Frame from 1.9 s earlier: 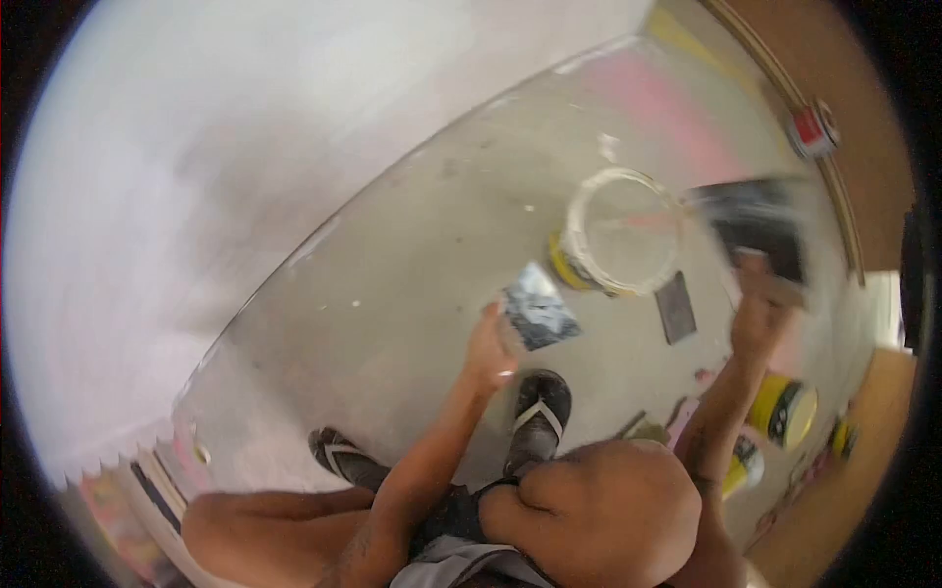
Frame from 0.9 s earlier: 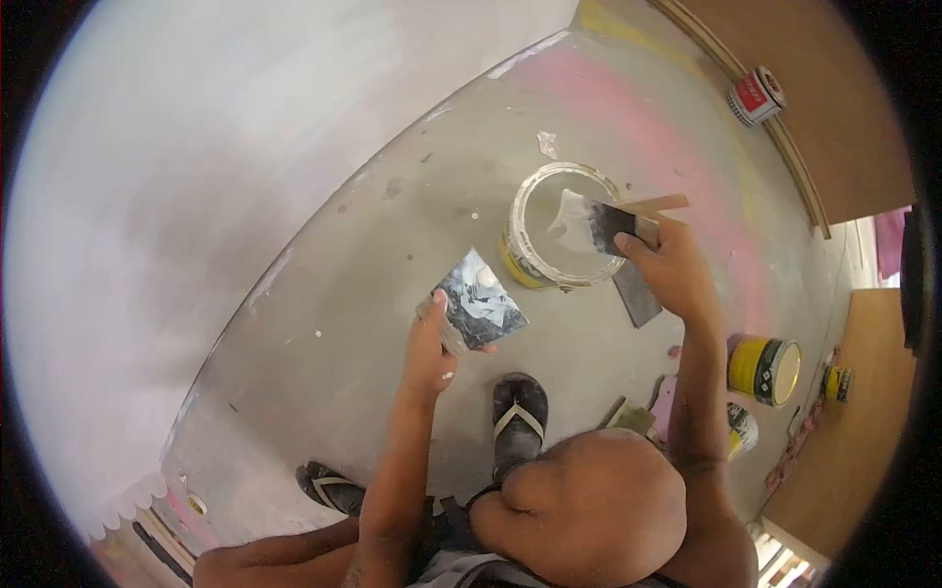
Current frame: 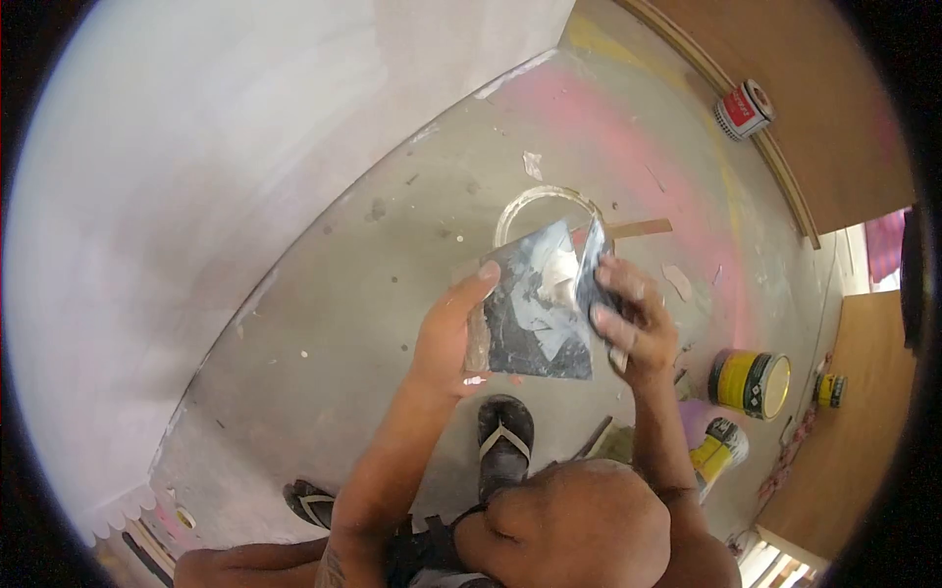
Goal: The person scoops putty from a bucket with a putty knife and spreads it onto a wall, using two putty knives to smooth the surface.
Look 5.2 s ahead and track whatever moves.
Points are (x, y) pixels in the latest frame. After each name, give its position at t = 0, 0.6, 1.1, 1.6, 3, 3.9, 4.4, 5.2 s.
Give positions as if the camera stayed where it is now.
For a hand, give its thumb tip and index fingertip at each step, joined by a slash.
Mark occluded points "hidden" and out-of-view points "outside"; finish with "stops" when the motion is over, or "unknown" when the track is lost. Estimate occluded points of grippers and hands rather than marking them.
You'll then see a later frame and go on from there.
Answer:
putty knife with mottled gray blade: (531, 306) (489, 299) (498, 354) (448, 335) (225, 433) (232, 418) (222, 419) (226, 371)
putty knife with dark blade: (596, 279) (625, 336) (471, 248) (606, 335) (392, 107) (230, 237) (187, 320) (267, 340)
left hand: (485, 263)/(532, 261) (430, 277)/(475, 266) (422, 308)/(459, 287) (373, 329)/(413, 298) (225, 456)/(223, 423) (233, 432)/(231, 406) (221, 433)/(218, 412) (196, 366)/(213, 354)
right hand: (583, 332)/(583, 316) (584, 332)/(603, 300) (511, 300)/(506, 261) (591, 334)/(570, 304) (386, 121)/(396, 106) (235, 253)/(226, 222) (189, 339)/(178, 312) (262, 348)/(248, 321)

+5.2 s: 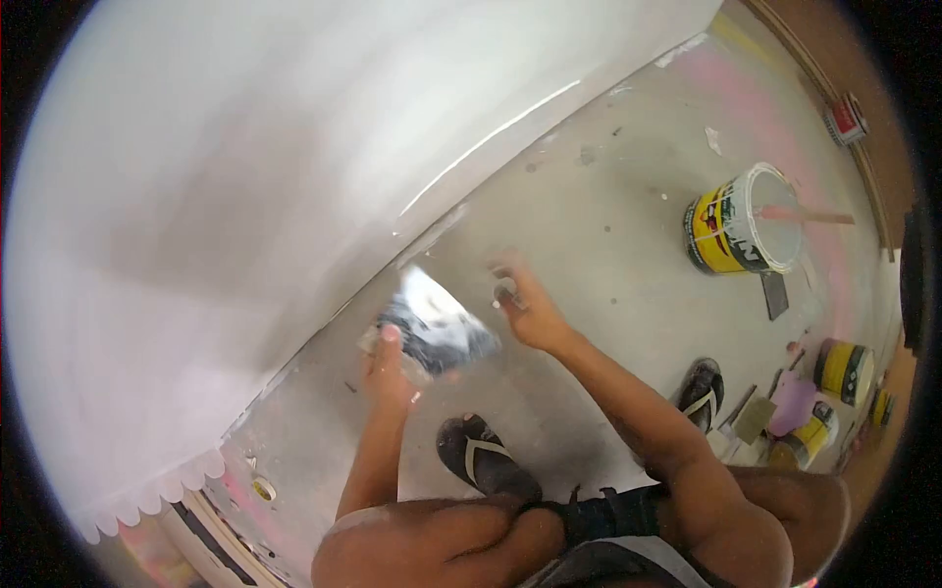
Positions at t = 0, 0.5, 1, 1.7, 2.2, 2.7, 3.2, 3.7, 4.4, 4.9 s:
putty knife with mottled gray blade: (431, 328) (456, 322) (432, 344) (364, 385) (350, 376) (421, 336) (452, 300) (413, 340) (350, 380) (363, 361)
putty knife with dark blade: (503, 287) (598, 162) (599, 76) (407, 214) (371, 283) (454, 312) (537, 244) (617, 73) (408, 234) (412, 297)
left hand: (384, 322)/(403, 305) (429, 355)/(479, 329) (414, 375)/(449, 343) (367, 403)/(365, 372) (329, 386)/(336, 363) (380, 321)/(400, 315) (425, 329)/(471, 297) (398, 369)/(430, 334) (356, 395)/(355, 367) (332, 366)/(346, 350)
right hand: (489, 296)/(477, 261) (607, 171)/(598, 161) (597, 93)/(606, 67) (401, 242)/(410, 197) (381, 309)/(368, 271) (470, 316)/(440, 284) (552, 251)/(535, 238) (611, 82)/(620, 70) (397, 246)/(413, 221) (413, 308)/(404, 279)

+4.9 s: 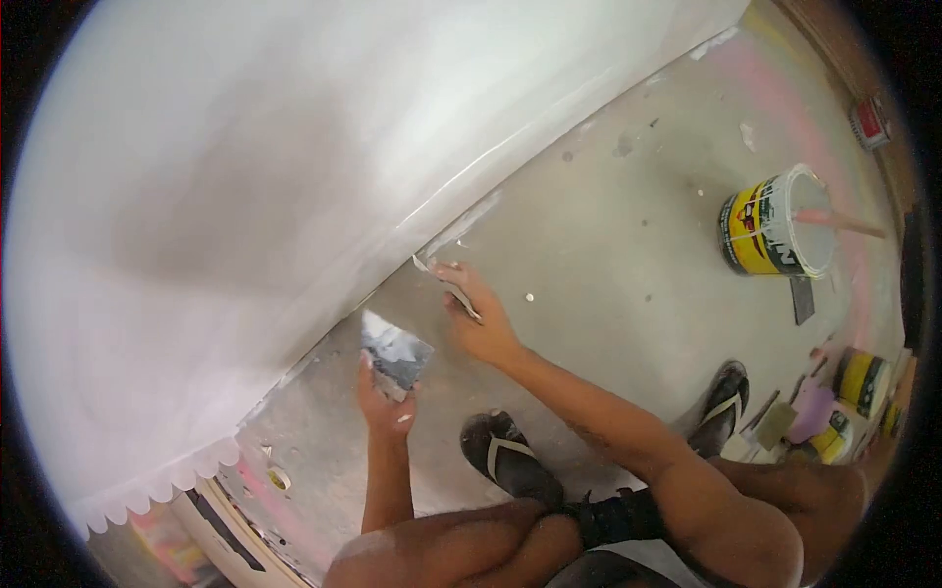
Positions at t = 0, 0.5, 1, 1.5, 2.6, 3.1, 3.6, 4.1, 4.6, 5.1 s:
putty knife with mottled gray blade: (393, 354) (458, 315) (457, 366) (423, 382) (452, 342) (498, 301) (455, 339) (431, 355) (359, 374) (429, 340)
putty knife with dark blade: (449, 288) (522, 360) (678, 52) (521, 150) (486, 299) (568, 246) (659, 72) (557, 142) (415, 259) (470, 345)
left hand: (359, 358)/(375, 342) (428, 305)/(459, 292) (420, 354)/(435, 339) (382, 369)/(394, 352) (417, 332)/(433, 316) (470, 331)/(517, 303) (439, 367)/(474, 340) (422, 377)/(443, 353) (358, 392)/(341, 360) (400, 336)/(428, 323)
right hand: (449, 299)/(441, 270) (521, 377)/(504, 365) (668, 72)/(681, 41) (515, 175)/(532, 132) (503, 312)/(480, 285) (585, 251)/(564, 235) (652, 84)/(651, 76) (545, 159)/(561, 135) (407, 276)/(420, 238) (469, 364)/(447, 334)

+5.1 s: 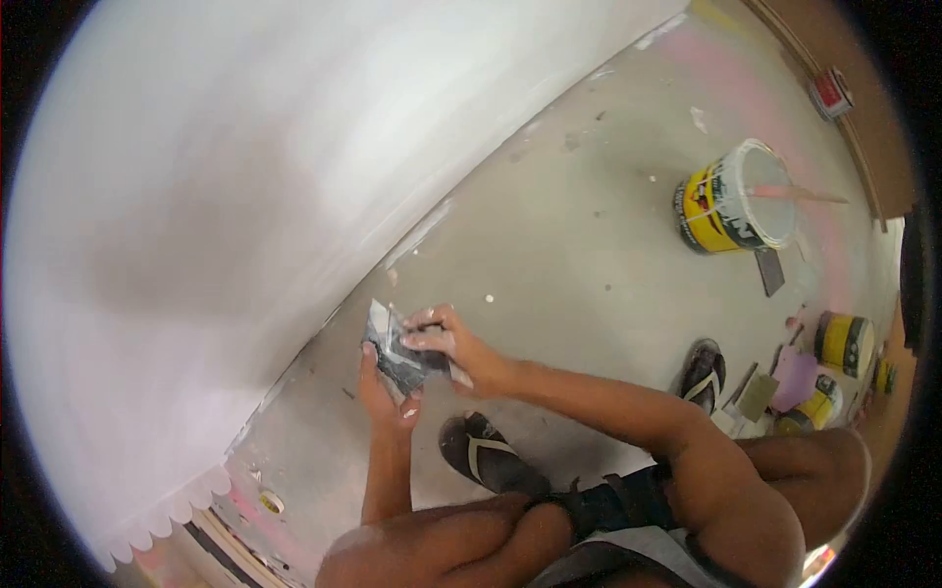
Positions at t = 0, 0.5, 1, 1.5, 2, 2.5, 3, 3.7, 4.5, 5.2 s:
putty knife with mottled gray blade: (390, 350) (425, 383) (399, 394) (369, 386) (376, 360) (413, 389) (395, 397) (398, 358) (421, 335) (418, 341)
putty knife with dark blade: (427, 350) (613, 54) (465, 169) (378, 262) (416, 361) (612, 49) (428, 208) (431, 338) (595, 116) (604, 67)
left hand: (362, 348)/(387, 333) (390, 380)/(399, 361) (365, 393)/(367, 371) (331, 392)/(349, 363) (361, 358)/(373, 342) (375, 384)/(387, 361) (357, 396)/(365, 369) (361, 351)/(380, 332) (414, 365)/(439, 332) (410, 360)/(430, 336)
right hand: (429, 369)/(401, 341) (603, 70)/(614, 52) (464, 191)/(473, 148) (377, 279)/(376, 243) (414, 363)/(387, 343) (604, 71)/(616, 42) (425, 229)/(436, 189) (436, 348)/(413, 325) (592, 126)/(595, 114) (597, 78)/(606, 68)

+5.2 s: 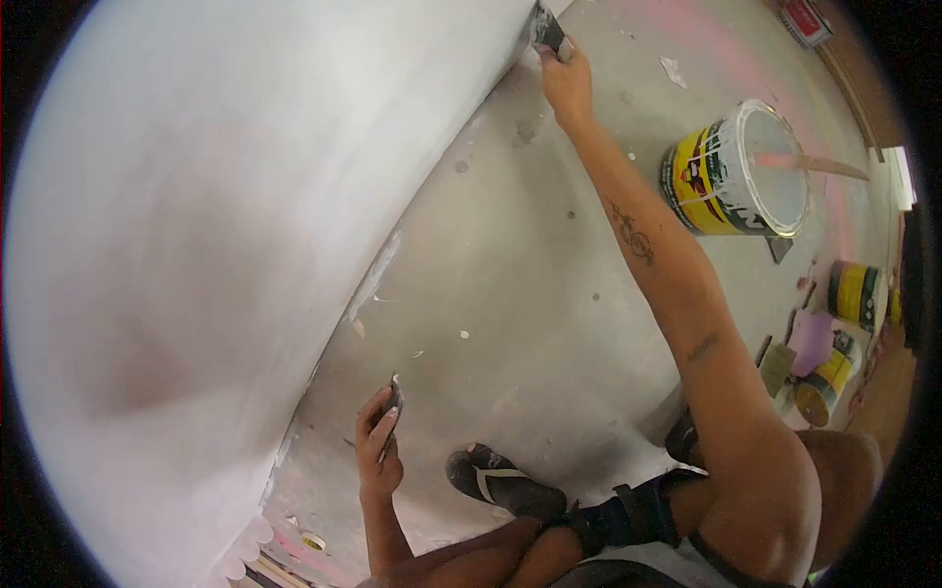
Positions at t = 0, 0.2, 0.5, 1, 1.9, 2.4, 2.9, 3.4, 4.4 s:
putty knife with mottled gray blade: (390, 412) (384, 420) (376, 427) (343, 453) (433, 477) (397, 468) (386, 479) (364, 433) (384, 426)
putty knife with dark blade: (548, 31) (520, 59) (448, 144) (348, 312) (512, 153) (456, 122) (327, 339) (390, 441) (538, 106)
left hand: (389, 429)/(399, 409) (383, 432)/(393, 415) (376, 438)/(383, 424) (351, 468)/(323, 437) (391, 489)/(401, 454) (358, 477)/(367, 448) (344, 490)/(352, 462) (338, 437)/(349, 416) (384, 447)/(390, 422)
right hand: (541, 46)/(550, 32) (522, 77)/(536, 59) (448, 168)/(454, 136) (350, 325)/(346, 292) (512, 176)/(502, 130) (454, 155)/(462, 106) (337, 353)/(319, 320) (397, 441)/(360, 442) (534, 127)/(532, 122)

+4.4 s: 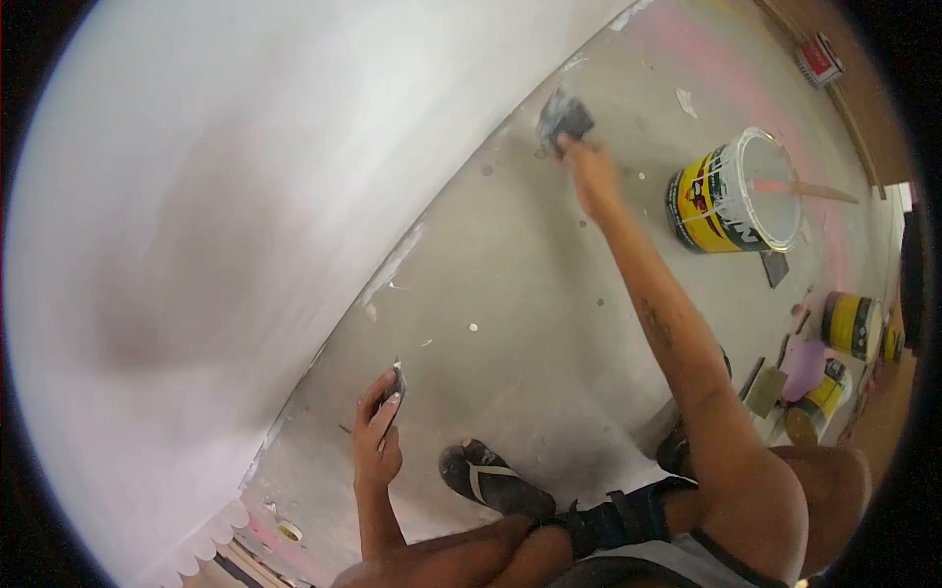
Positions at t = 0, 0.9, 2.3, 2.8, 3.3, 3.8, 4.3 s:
putty knife with mottled gray blade: (393, 400) (386, 403) (362, 406) (401, 430) (384, 434) (385, 441) (360, 424)
putty knife with dark blade: (564, 122) (536, 87) (411, 412) (585, 54) (453, 180) (358, 310) (403, 431)
left hand: (388, 423)/(401, 394) (384, 414)/(395, 396) (340, 411)/(352, 399) (360, 431)/(370, 404) (350, 435)/(354, 411) (345, 446)/(352, 416) (343, 424)/(353, 410)
right hand: (559, 139)/(557, 136) (534, 104)/(540, 87) (397, 416)/(369, 402) (577, 70)/(592, 41) (450, 202)/(462, 163) (360, 323)/(358, 289) (397, 429)/(366, 417)

